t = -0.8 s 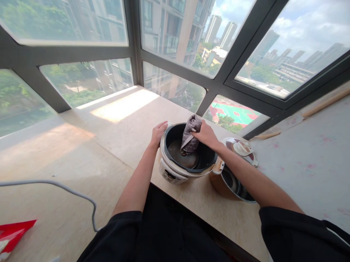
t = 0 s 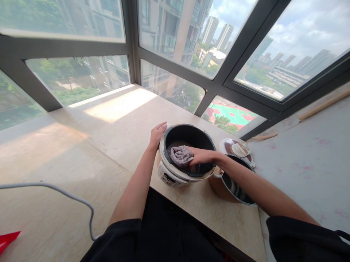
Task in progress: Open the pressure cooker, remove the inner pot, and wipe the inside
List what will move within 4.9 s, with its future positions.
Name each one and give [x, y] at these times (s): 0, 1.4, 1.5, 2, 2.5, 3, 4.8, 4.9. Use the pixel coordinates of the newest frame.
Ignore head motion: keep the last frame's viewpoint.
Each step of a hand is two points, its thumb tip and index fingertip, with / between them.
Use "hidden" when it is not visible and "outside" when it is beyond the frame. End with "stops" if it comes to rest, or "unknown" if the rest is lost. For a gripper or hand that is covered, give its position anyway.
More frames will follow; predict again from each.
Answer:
gray-purple cleaning cloth: [181, 155] [190, 154] [195, 156] [201, 149] [191, 140] [190, 162] [161, 135] [165, 130]
right hand: [188, 166]/[176, 154] [185, 167]/[175, 170] [192, 168]/[180, 173] [196, 161]/[195, 165] [188, 150]/[189, 154] [188, 167]/[183, 166] [166, 139]/[161, 133] [168, 134]/[165, 128]

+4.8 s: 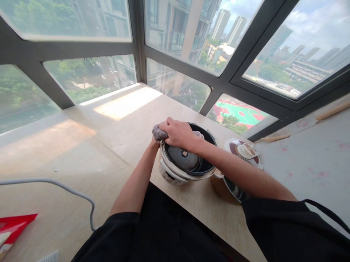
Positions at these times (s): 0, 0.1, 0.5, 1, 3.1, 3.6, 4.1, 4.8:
gray-purple cleaning cloth: [162, 133] [167, 129] [192, 128] [221, 148] [230, 206] [246, 234] [260, 241] [273, 222]
left hand: [168, 122]/[168, 123] [168, 122]/[169, 124] [168, 123]/[170, 122] [168, 123]/[170, 122] [166, 124]/[167, 122] [165, 125]/[165, 127] [206, 184]/[203, 169] [285, 260]/[260, 204]
right hand: [167, 137]/[163, 131] [169, 132]/[166, 126] [186, 124]/[186, 117] [213, 134]/[213, 131] [244, 193]/[244, 186] [265, 226]/[262, 220] [280, 233]/[276, 226] [280, 223]/[270, 210]

